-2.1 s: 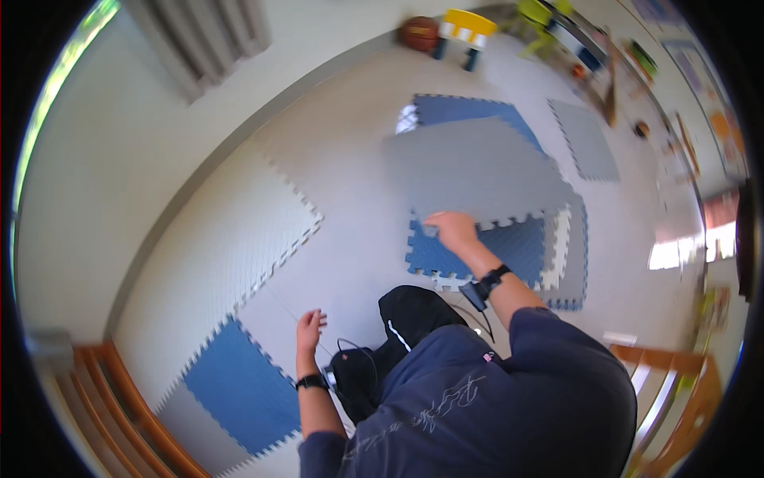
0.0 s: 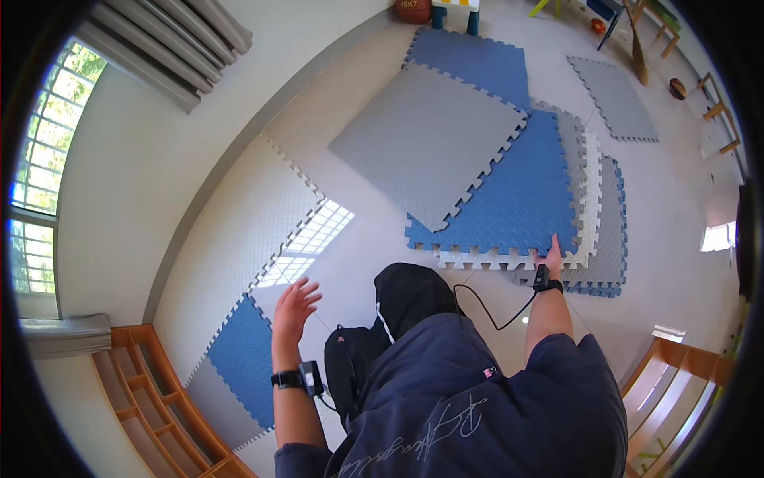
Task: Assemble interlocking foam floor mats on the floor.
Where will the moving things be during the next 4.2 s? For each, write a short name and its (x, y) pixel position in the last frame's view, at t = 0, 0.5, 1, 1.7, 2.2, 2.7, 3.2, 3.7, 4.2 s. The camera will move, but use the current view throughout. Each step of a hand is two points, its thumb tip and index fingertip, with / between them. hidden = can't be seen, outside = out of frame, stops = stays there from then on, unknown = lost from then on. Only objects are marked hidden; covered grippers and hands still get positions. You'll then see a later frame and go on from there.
blue foam mat: (511, 201) (558, 167) (312, 205) (322, 243) (354, 235) (333, 240) (382, 97) stops
gray foam mat: (571, 155) (571, 155) (571, 155) (571, 155) (571, 155) (571, 155) (571, 155) (533, 147) (550, 132)
left hand: (307, 275)/(318, 268) (289, 287)/(298, 277) (305, 300)/(286, 287) (297, 338)/(301, 335) (306, 313)/(299, 310) (296, 326)/(293, 322) (331, 211)/(330, 211) (280, 312)/(283, 309) (289, 314)/(290, 307)
right hand: (567, 237)/(568, 234) (626, 132)/(626, 138) (351, 315)/(307, 306) (312, 135)/(314, 147) (381, 139)/(387, 137) (350, 177)/(366, 168) (535, 237)/(534, 238) (516, 216)/(525, 205) (572, 142)/(575, 145)

